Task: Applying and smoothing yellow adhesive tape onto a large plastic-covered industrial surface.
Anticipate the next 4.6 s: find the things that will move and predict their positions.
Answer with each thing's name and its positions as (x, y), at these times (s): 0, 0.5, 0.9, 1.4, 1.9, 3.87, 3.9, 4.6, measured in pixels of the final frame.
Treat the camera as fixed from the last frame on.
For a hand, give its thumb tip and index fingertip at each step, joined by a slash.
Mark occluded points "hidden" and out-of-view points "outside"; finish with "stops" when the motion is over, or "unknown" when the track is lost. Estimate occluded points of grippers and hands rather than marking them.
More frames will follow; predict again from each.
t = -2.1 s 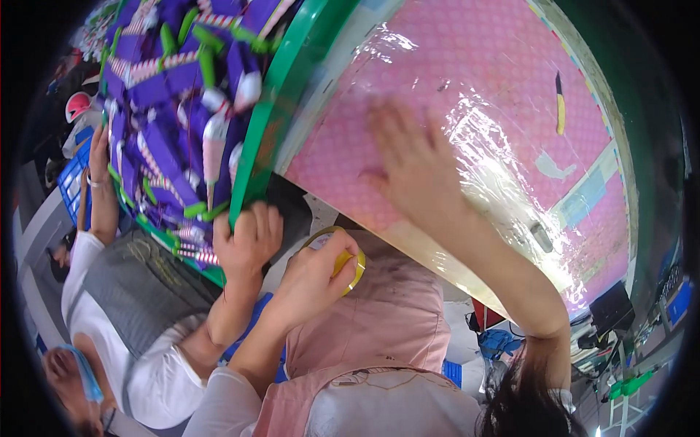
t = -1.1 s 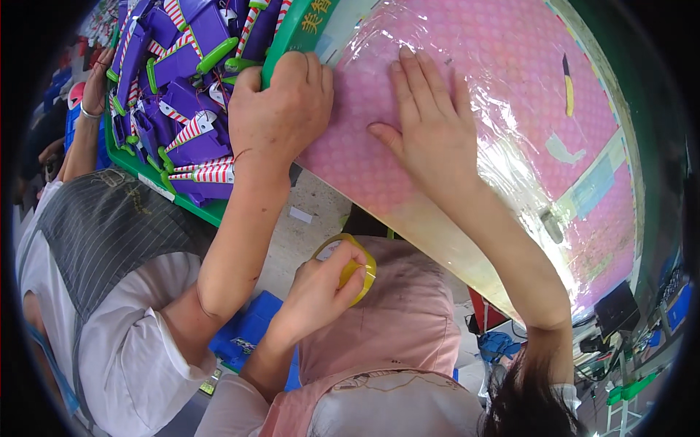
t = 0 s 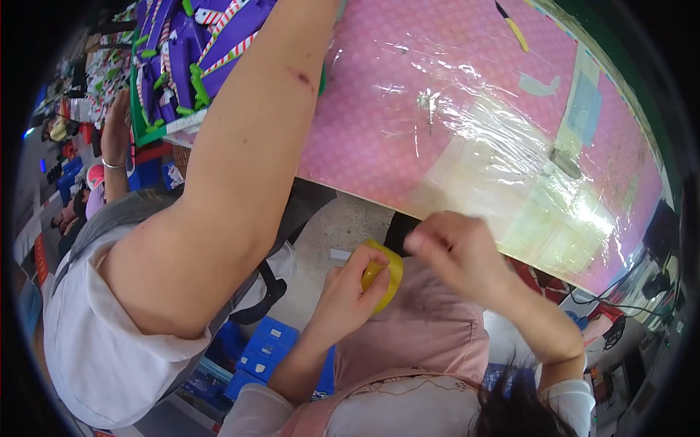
yellow tape roll: (381, 275) (382, 273) (380, 269) (382, 275) (380, 268) (298, 275) (296, 275) (300, 252)
left hand: (387, 273)/(379, 260) (388, 267)/(384, 256) (385, 258)/(380, 249) (387, 265)/(379, 257) (383, 260)/(377, 252) (301, 272)/(293, 251) (299, 269)/(292, 248) (307, 240)/(304, 234)
right hand: (415, 239)/(420, 219) (401, 269)/(398, 251) (400, 262)/(397, 247) (359, 129)/(367, 86) (361, 136)/(378, 96) outside outside outside

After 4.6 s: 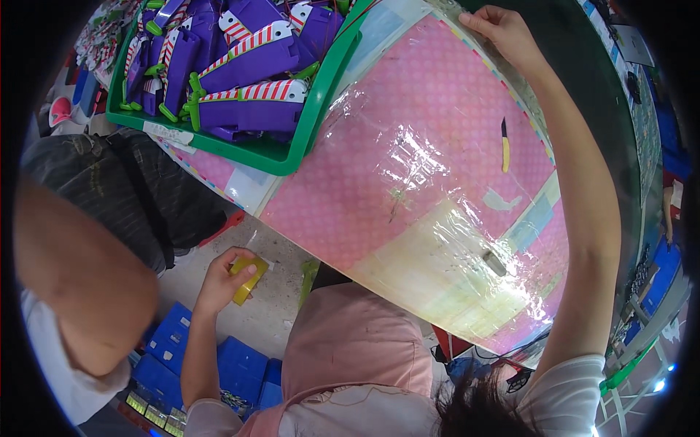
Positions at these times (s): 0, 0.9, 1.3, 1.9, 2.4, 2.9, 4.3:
yellow tape roll: (247, 276) (244, 273) (248, 272) (244, 266) (242, 270) (244, 269) (251, 253)
small yellow-handled knife: (505, 145) (505, 145) (505, 145) (505, 145) (505, 145) (505, 136) (322, 264)
left hand: (256, 268)/(253, 259) (257, 259)/(252, 252) (258, 260)/(254, 252) (257, 252)/(256, 246) (254, 253)/(255, 251) (258, 252)/(257, 252) (261, 244)/(257, 242)
right hand: (461, 20)/(474, 31) (465, 20)/outside (412, 63)/(434, 20) (268, 289)/(252, 232) (515, 128)/(522, 138) (500, 144)/(499, 144) (328, 257)/(327, 263)

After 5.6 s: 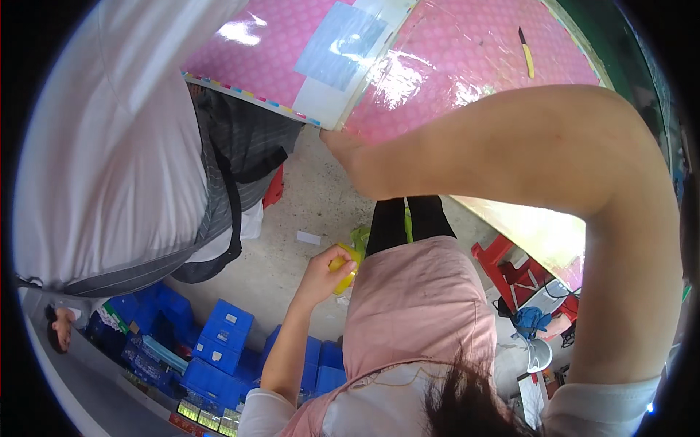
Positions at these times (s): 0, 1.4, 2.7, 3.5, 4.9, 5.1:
yellow tape roll: (343, 268) (418, 232) (509, 177) (356, 242) (381, 207) (374, 207)
left hand: (353, 265)/(349, 265) (400, 276)/(385, 196) (509, 231)/(495, 181) (356, 245)/(347, 193) (391, 205)/(373, 169) (389, 194)/(367, 172)
right hand: (378, 158)/(375, 149) (451, 181)/(456, 176) (562, 140)/(568, 140) outside outside outside

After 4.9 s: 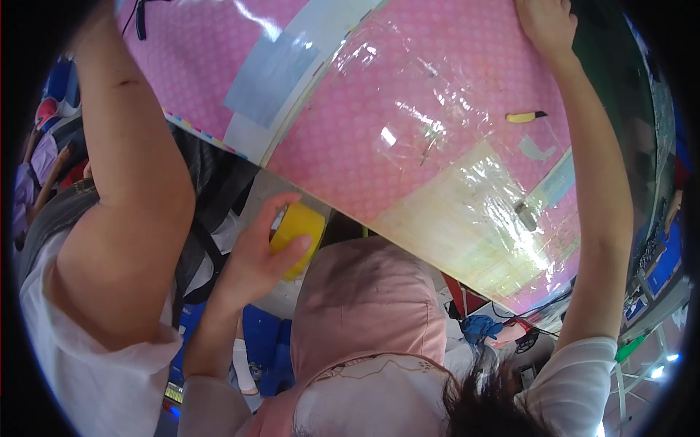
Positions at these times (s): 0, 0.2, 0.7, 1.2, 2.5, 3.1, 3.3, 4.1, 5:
yellow tape roll: (296, 238) (295, 233) (289, 231) (293, 220) (313, 201) (307, 201) (308, 204) (307, 205) (315, 203)
small yellow-handled knife: (525, 116) (525, 116) (525, 116) (525, 116) (525, 116) (525, 116) (525, 116) (525, 116) (442, 254)
left hand: (304, 238)/(295, 200) (307, 225)/(295, 196) (304, 214)/(293, 196) (307, 206)/(300, 192) (322, 198)/(322, 178) (316, 196)/(314, 164) (319, 199)/(318, 176) (318, 201)/(316, 173) (329, 197)/(331, 179)

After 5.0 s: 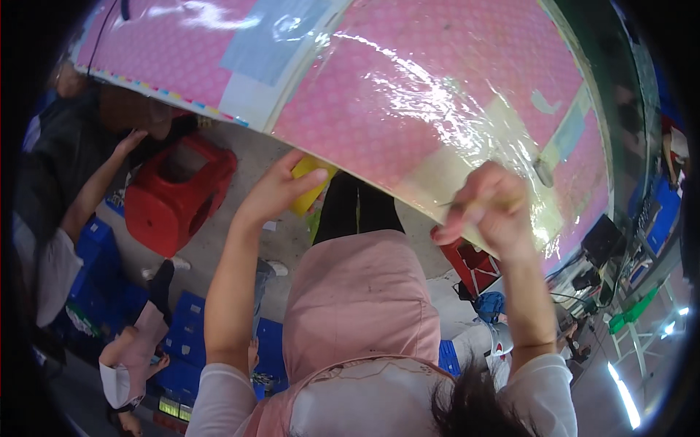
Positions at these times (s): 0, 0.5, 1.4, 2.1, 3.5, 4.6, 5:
yellow tape roll: (312, 182) (307, 186) (306, 180) (273, 216) (300, 238) (367, 248) (358, 245)
small yellow-handled knife: (481, 204) (333, 232) (322, 213) (517, 98) (524, 59) stops
left hand: (327, 172)/(325, 155) (315, 184)/(315, 165) (311, 175)/(308, 169) (279, 205)/(277, 202) (308, 243)/(303, 240) (382, 272)/(371, 264) (372, 265)/(360, 257)
right hand: (466, 207)/(464, 194) (329, 209)/(324, 212) (326, 202)/(314, 215) (521, 95)/(516, 105) (432, 83)/(464, 31) (419, 118)/(428, 63) (502, 72)/(512, 59)

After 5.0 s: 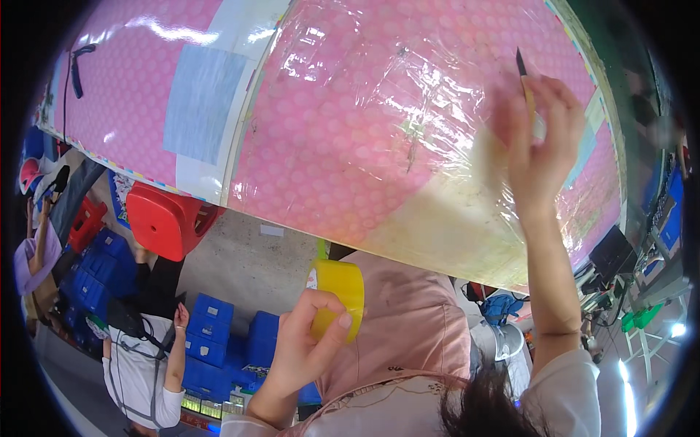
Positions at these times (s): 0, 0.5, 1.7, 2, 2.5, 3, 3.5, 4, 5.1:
yellow tape roll: (335, 299) (332, 292) (338, 328) (295, 314) (285, 308) (279, 306) (287, 314) (289, 322) (287, 292)
small yellow-handled knife: (526, 85) (565, 122) stops
left hand: (347, 318)/(337, 310) (340, 297)/(330, 286) (338, 373)/(341, 342) (302, 336)/(289, 322) (288, 312)/(272, 285) (288, 310)/(271, 273) (296, 317)/(280, 279) (299, 322)/(282, 284) (297, 292)/(282, 259)
right hand: (498, 101)/(511, 84) (478, 198)/(492, 160) (357, 319)/(361, 310) (440, 248)/(440, 246) outside outside outside unknown

